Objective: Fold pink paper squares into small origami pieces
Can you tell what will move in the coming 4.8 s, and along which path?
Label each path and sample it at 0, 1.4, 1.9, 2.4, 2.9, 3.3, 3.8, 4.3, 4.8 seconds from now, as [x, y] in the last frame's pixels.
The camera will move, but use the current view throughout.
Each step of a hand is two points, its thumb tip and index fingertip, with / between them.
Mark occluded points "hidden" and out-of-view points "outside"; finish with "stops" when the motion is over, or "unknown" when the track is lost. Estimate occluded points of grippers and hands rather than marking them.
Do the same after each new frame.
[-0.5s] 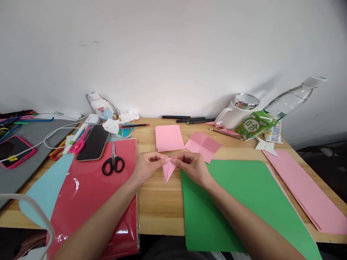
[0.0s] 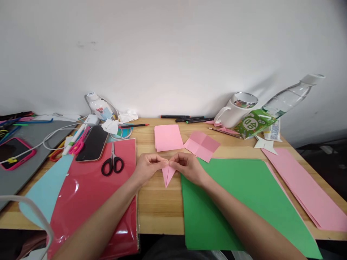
folded pink origami piece: [168, 173] [162, 163] [162, 163] [165, 165] [165, 169] [170, 177] [167, 173] [163, 165] [164, 166]
left hand: [170, 163]/[168, 164] [170, 156]/[171, 160] [170, 157]/[170, 160] [166, 153]/[165, 164] [163, 150]/[160, 169] [171, 161]/[161, 175] [173, 161]/[164, 172] [169, 156]/[170, 163] [170, 157]/[169, 168]
right hand: [168, 163]/[171, 166] [170, 159]/[170, 159] [170, 158]/[172, 165] [171, 156]/[173, 163] [167, 161]/[171, 167] [169, 165]/[173, 171] [169, 162]/[172, 167] [170, 162]/[171, 162] [173, 159]/[177, 166]

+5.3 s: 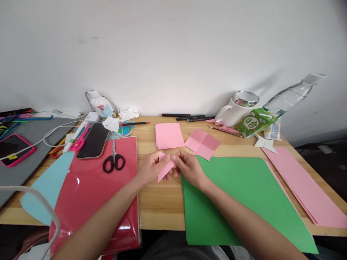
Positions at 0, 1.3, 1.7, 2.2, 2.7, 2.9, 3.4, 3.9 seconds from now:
folded pink origami piece: [165, 166] [179, 167] [179, 163] [172, 149] [168, 151] [165, 150] [165, 151] [163, 152]
left hand: [174, 155]/[169, 165] [184, 173]/[180, 183] [179, 166]/[178, 178] [162, 145]/[166, 141] [171, 155]/[168, 161] [169, 154]/[167, 162] [170, 154]/[169, 160] [168, 155]/[166, 160]
right hand: [171, 156]/[175, 164] [175, 150]/[184, 162] [182, 145]/[179, 157] [178, 148]/[179, 148] [173, 154]/[174, 156] [172, 156]/[172, 157] [172, 157]/[171, 157] [171, 162]/[163, 152]

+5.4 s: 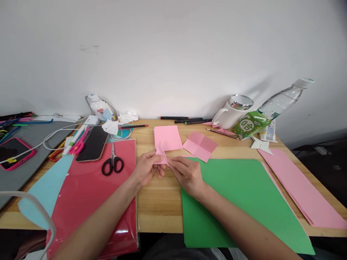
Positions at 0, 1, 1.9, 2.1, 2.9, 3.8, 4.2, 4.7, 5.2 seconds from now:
folded pink origami piece: [161, 155] [163, 156] [167, 161] [166, 161] [167, 160] [163, 156] [168, 154] [169, 157] [170, 159]
left hand: [165, 157]/[164, 162] [169, 158]/[165, 163] [173, 162]/[169, 168] [174, 161]/[169, 167] [174, 160]/[165, 165] [169, 156]/[162, 161] [172, 157]/[170, 163] [168, 155]/[173, 162] [170, 163]/[173, 167]
right hand: [170, 165]/[165, 165] [170, 157]/[166, 164] [169, 160]/[169, 164] [169, 158]/[169, 163] [170, 157]/[170, 163] [169, 161]/[169, 166] [169, 158]/[170, 158] [170, 159]/[172, 160] [169, 162]/[170, 160]

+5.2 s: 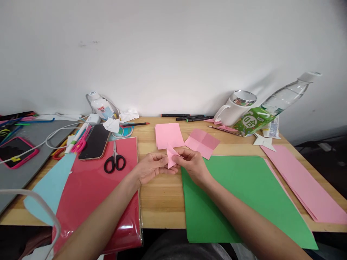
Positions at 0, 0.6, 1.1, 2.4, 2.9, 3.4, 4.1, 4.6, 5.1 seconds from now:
folded pink origami piece: [171, 156] [170, 160] [171, 161] [169, 163] [170, 166] [169, 167] [173, 156] [172, 158] [174, 154]
left hand: [172, 160]/[174, 164] [171, 164]/[174, 163] [172, 161]/[172, 163] [173, 166]/[169, 164] [174, 171]/[170, 165] [172, 167]/[169, 166] [173, 165]/[172, 167] [177, 163]/[174, 166] [177, 161]/[173, 170]
right hand: [171, 159]/[171, 157] [171, 160]/[171, 160] [170, 163]/[175, 162] [170, 165]/[173, 163] [169, 165]/[174, 164] [170, 166]/[174, 166] [173, 158]/[176, 158] [173, 156]/[176, 157] [175, 153]/[178, 154]

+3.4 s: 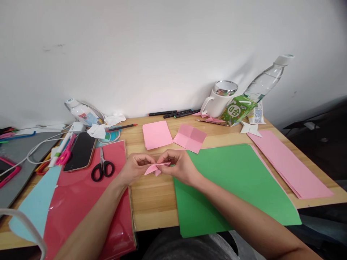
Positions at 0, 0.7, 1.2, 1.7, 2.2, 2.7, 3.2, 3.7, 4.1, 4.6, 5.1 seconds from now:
folded pink origami piece: [155, 168] [158, 157] [158, 159] [159, 154] [158, 156] [157, 155] [159, 158] [159, 157] [157, 157] [158, 156] [155, 160]
left hand: [158, 168]/[156, 167] [158, 166]/[160, 168] [162, 164]/[161, 167] [162, 162]/[160, 171] [160, 159]/[161, 160] [160, 158]/[161, 158] [161, 158]/[164, 156] [159, 157]/[161, 152] [156, 157]/[159, 156] [157, 158]/[159, 159] [158, 157]/[160, 163]
right hand: [155, 168]/[160, 167] [157, 159]/[162, 159] [158, 158]/[163, 158] [159, 154]/[164, 154] [160, 154]/[161, 155] [162, 154]/[161, 156] [161, 156]/[158, 157] [158, 156]/[159, 157] [158, 159]/[159, 154] stops

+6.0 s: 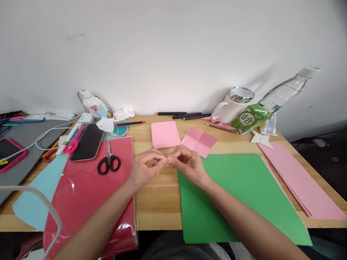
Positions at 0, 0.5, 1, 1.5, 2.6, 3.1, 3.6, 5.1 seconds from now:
folded pink origami piece: [164, 160] [163, 163] [169, 155] [169, 154] [171, 159] [171, 158] [170, 157] [165, 155]
left hand: [168, 160]/[167, 163] [169, 158]/[165, 166] [170, 158]/[170, 156] [169, 160]/[168, 153] [169, 160]/[166, 157] [169, 159]/[166, 156] [167, 160]/[168, 160] [168, 157]/[163, 154]
right hand: [167, 161]/[171, 162] [170, 153]/[170, 164] [173, 152]/[174, 149] [172, 154]/[172, 151] [169, 156]/[171, 158] [171, 153]/[174, 158] [167, 159]/[169, 155] [170, 155]/[171, 154]

